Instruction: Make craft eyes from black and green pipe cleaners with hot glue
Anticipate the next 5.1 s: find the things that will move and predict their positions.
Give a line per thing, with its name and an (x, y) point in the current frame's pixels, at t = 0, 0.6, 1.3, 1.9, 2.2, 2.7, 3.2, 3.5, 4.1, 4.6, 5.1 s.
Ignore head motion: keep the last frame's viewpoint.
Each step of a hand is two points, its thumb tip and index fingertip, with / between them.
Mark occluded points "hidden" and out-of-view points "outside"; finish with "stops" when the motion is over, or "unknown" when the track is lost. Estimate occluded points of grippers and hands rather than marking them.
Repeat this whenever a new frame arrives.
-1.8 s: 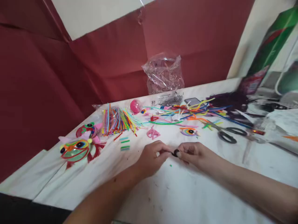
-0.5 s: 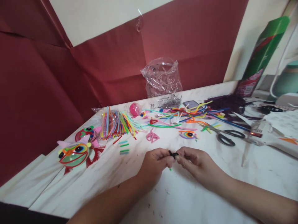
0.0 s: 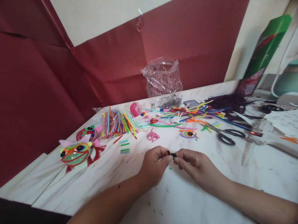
black pipe cleaner coil: (173, 155) (173, 160) (174, 160) (173, 162) (173, 162) (167, 155) (171, 158) (169, 155) (169, 155) (168, 153) (175, 163)
white hot glue gun: (271, 136) (271, 136) (271, 136) (271, 136) (271, 136) (271, 136) (264, 127) outside outside outside (202, 149)
left hand: (172, 158)/(170, 160) (173, 162)/(170, 166) (173, 161)/(171, 163) (174, 164)/(170, 164) (176, 165)/(170, 166) (167, 158)/(163, 160) (174, 159)/(168, 163) (172, 156)/(167, 160) (169, 157)/(165, 160) (169, 154)/(164, 156) (176, 166)/(173, 165)
right hand: (174, 159)/(178, 167) (176, 158)/(175, 161) (176, 155)/(179, 163) (178, 154)/(177, 158) (175, 157)/(175, 162) (204, 121)/(202, 124) (281, 144)/(273, 137) outside outside outside/(268, 112) (203, 162)/(196, 164)

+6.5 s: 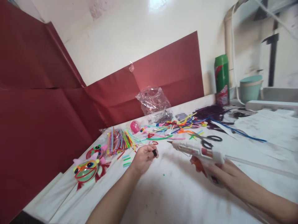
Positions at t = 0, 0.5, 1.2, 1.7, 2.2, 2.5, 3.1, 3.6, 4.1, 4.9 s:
black pipe cleaner coil: (155, 153) (154, 160) (155, 161) (155, 162) (155, 161) (155, 162) (155, 161) (154, 159) (155, 160) (155, 164)
white hot glue gun: (198, 154) (193, 163) (185, 176) (187, 176) (188, 177) (198, 166) (217, 145) (232, 129) (249, 127) (237, 138)
left hand: (157, 154)/(154, 155) (155, 161)/(153, 161) (156, 162)/(155, 163) (157, 162)/(155, 163) (156, 162)/(155, 163) (156, 162)/(155, 163) (155, 161)/(154, 162) (153, 158)/(152, 162) (154, 158)/(152, 162) (154, 165)/(155, 165)

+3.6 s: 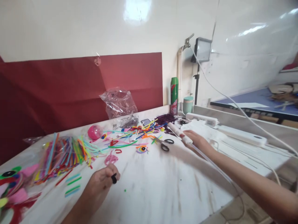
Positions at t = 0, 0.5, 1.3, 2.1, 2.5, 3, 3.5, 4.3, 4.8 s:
black pipe cleaner coil: (114, 179) (115, 178) (115, 186) (121, 179) (123, 180) (123, 177) (126, 178) (124, 180) (127, 181)
white hot glue gun: (182, 135) (188, 133) (187, 141) stops
left hand: (113, 178)/(110, 183) (114, 177)/(111, 182) (113, 188)/(114, 188) (119, 179)/(117, 184) (122, 181)/(122, 182) (121, 178)/(121, 179) (123, 179)/(124, 183) (123, 180)/(122, 183) (125, 180)/(125, 183)
right hand: (183, 142)/(177, 137) (193, 141)/(192, 139) (121, 180)/(118, 185) (120, 183)/(121, 183) (120, 180)/(127, 185) (123, 179)/(126, 182) (127, 179)/(128, 184) (124, 180)/(128, 185) (127, 180)/(131, 185)

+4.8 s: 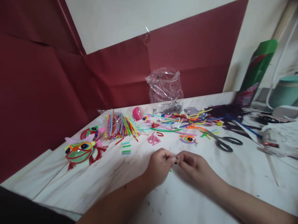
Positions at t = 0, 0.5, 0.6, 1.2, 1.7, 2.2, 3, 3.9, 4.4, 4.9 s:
black pipe cleaner coil: (176, 161) (176, 166) (175, 167) (175, 165) (175, 163) stops
right hand: (176, 159)/(179, 165) (176, 167)/(179, 171) (176, 167)/(178, 172) (175, 165)/(179, 170) (177, 164)/(180, 169) (177, 163)/(180, 166) (177, 162)/(177, 163) (178, 163)/(177, 165) (177, 163)/(177, 165) (175, 161)/(178, 165)

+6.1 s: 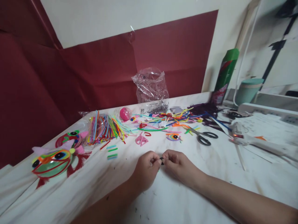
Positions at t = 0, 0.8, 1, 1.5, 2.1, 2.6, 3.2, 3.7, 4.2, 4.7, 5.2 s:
black pipe cleaner coil: (162, 161) (188, 139) stops
bunch of red, blue and yellow pipe cleaners: hidden hidden hidden hidden hidden hidden (174, 118) (170, 116) (170, 115) (167, 116) (177, 114)
left hand: (159, 161)/(159, 165) (158, 158)/(158, 164) (158, 160)/(159, 166) (160, 165)/(161, 170) (162, 169)/(163, 172) (163, 170)/(163, 173) (163, 171)/(164, 175) (163, 172)/(164, 175) (162, 170)/(163, 173) (159, 169)/(161, 171) (161, 173)/(163, 175)
right hand: (161, 160)/(165, 164) (186, 136)/(186, 135) (191, 126)/(190, 129) (182, 129)/(181, 132) (167, 136)/(167, 134) (168, 124)/(165, 125) (166, 129)/(166, 126) (164, 121)/(164, 118) (164, 118)/(165, 116) (153, 122)/(154, 120) (177, 118)/(177, 114)

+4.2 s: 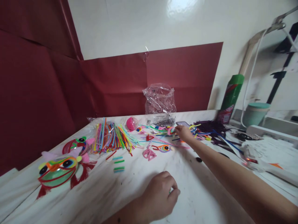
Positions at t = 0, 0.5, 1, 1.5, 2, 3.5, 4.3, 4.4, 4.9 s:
bunch of red, blue and yellow pipe cleaners: (179, 130) (176, 130) (186, 130) (189, 124) (172, 123) (165, 143) (165, 147) (162, 145) (161, 143)
left hand: (176, 191)/(177, 195) (173, 189)/(175, 193) (175, 194)/(178, 197) (172, 190)/(175, 193) (171, 189)/(173, 192) (161, 137)/(155, 141) (156, 143)/(155, 150) (154, 141)/(154, 148) (152, 141)/(152, 146)
right hand: (173, 132)/(173, 130) (161, 135)/(161, 133) (186, 133)/(185, 129) (186, 124)/(186, 121) (169, 121)/(168, 119) (170, 136)/(174, 142) (184, 141)/(188, 147) (184, 141)/(187, 146) (184, 140)/(186, 145)

